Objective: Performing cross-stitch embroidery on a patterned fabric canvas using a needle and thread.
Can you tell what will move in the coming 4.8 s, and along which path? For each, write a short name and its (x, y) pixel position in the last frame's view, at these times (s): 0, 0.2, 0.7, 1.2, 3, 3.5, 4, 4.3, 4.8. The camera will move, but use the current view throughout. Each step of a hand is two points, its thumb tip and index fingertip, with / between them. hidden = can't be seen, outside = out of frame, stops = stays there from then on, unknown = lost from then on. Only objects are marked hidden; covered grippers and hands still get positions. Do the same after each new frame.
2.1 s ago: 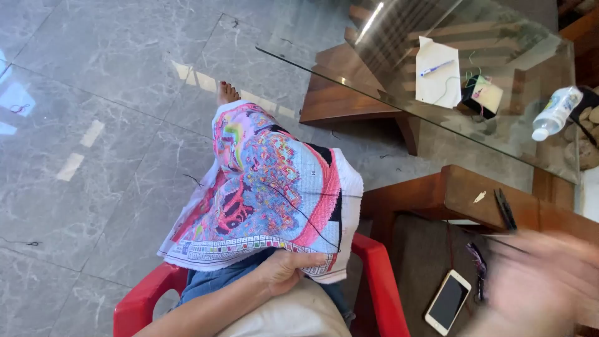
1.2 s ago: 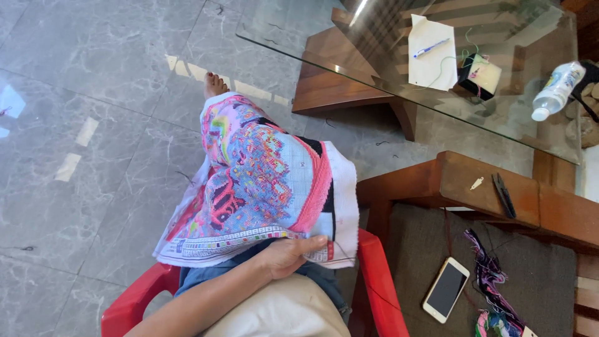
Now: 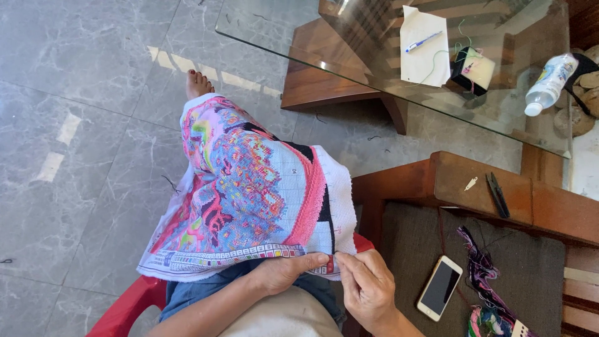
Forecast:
needle with black thread: (334, 256) (334, 255) (333, 254) (333, 254) (322, 262) (327, 260) (332, 258) (335, 256) (330, 260)
left hand: (326, 253)/(330, 242) (326, 253)/(331, 244) (326, 252)/(330, 241) (327, 254)/(329, 247) (319, 253)/(334, 252) (327, 256)/(329, 242) (328, 261)/(334, 241) (326, 263)/(334, 246) (326, 261)/(332, 256)

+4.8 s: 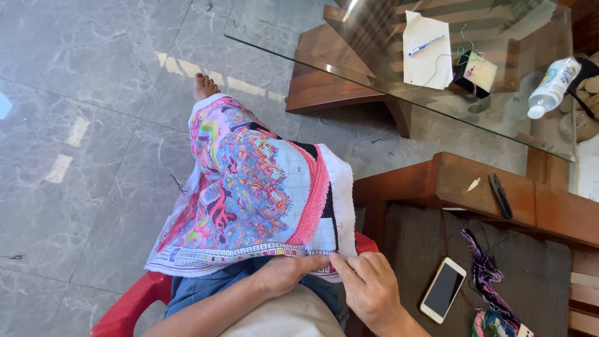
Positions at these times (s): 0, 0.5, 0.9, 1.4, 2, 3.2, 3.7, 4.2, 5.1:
left hand: (329, 257)/(334, 252) (328, 256)/(336, 244) (328, 257)/(335, 240) (336, 261)/(331, 254) (324, 250)/(330, 246) (328, 261)/(335, 252) (334, 255)/(332, 234) (337, 259)/(339, 238) (335, 261)/(340, 246)
right hand: (339, 263)/(334, 254) (342, 258)/(341, 249) (342, 259)/(341, 249) (346, 256)/(339, 251) (337, 257)/(336, 251) (347, 285)/(345, 282) unknown

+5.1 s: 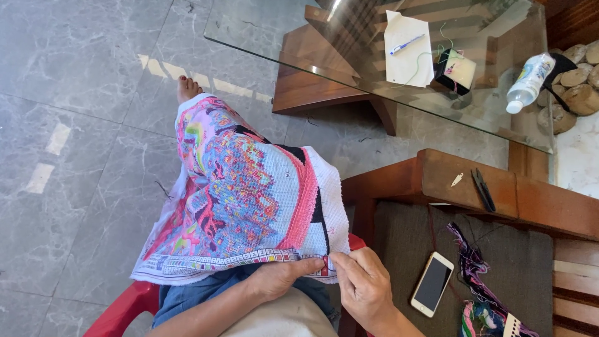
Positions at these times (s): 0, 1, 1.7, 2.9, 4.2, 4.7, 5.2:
needle with black thread: (328, 256) (326, 258) (327, 256) (328, 253) (317, 261) (323, 265) (328, 269)
right hand: (335, 259)/(334, 253) (333, 259)/(331, 252) (338, 260)/(333, 253) (335, 257)/(334, 250) (329, 263)/(322, 258) unknown

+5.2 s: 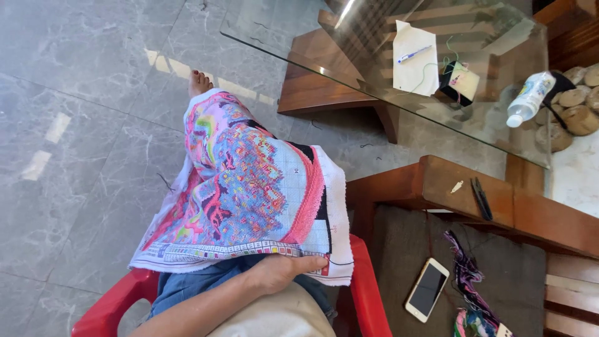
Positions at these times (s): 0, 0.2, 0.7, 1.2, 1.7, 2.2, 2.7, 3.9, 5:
needle with black thread: (331, 262) (333, 264) (328, 258) (333, 258) (329, 255) (328, 255) (326, 251) hidden (425, 246)
left hand: (325, 257)/(329, 238) (324, 262)/(332, 251) (323, 260)/(328, 254) (323, 258)/(332, 250) (324, 259)/(331, 249) (324, 258)/(330, 247) (319, 256)/(335, 254) (314, 252)/(309, 227) (318, 255)/(319, 237)

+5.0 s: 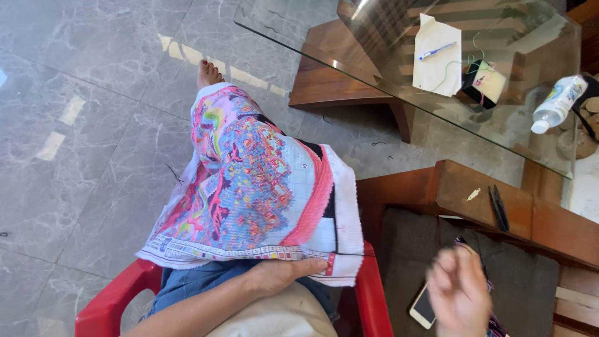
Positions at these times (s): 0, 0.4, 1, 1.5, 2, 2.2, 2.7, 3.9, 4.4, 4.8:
patterned cross-stitch fabric: (256, 189) (259, 193) (270, 193) (294, 207) (294, 207) (294, 207) (294, 207) (294, 207) (264, 223) (261, 213)
needle with black thread: (437, 257) (414, 254) (403, 262) (398, 282) (407, 257) (413, 253) (410, 246) (452, 268) (405, 264) (370, 261)
left hand: (326, 260)/(327, 241) (325, 259)/(323, 239) (322, 254)/(313, 226) (371, 281)/(395, 264) (408, 254)/(400, 262) (428, 253)/(419, 264) (437, 218)/(429, 231) outside/(321, 312) (319, 257)/(325, 232) (325, 260)/(327, 241)
right hand: (457, 257)/(451, 251) (421, 257)/(422, 257) (408, 264)/(404, 265) (408, 283)/(403, 286) (416, 265)/(411, 261) (413, 262)/(411, 260) (409, 255)/(410, 251) (494, 272)/(494, 270) unknown

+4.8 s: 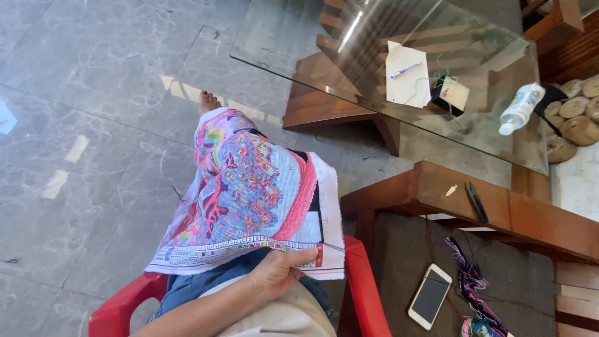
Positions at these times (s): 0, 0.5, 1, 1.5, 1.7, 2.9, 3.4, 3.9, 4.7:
patterned cross-stitch fabric: (253, 198) (256, 188) (253, 188) (253, 188) (250, 189) (244, 186) (246, 188) (240, 197) (227, 193)
needle with black thread: (357, 251) (321, 251) (323, 282) (347, 264) (326, 273) (327, 256) hidden hidden hidden
left hand: (315, 251)/(317, 236) (311, 260)/(314, 242) (304, 256)/(303, 246) (311, 262)/(309, 253) (312, 259)/(310, 249) (316, 258)/(314, 246) (315, 258)/(312, 244) (311, 262)/(304, 257) (306, 253)/(300, 239)

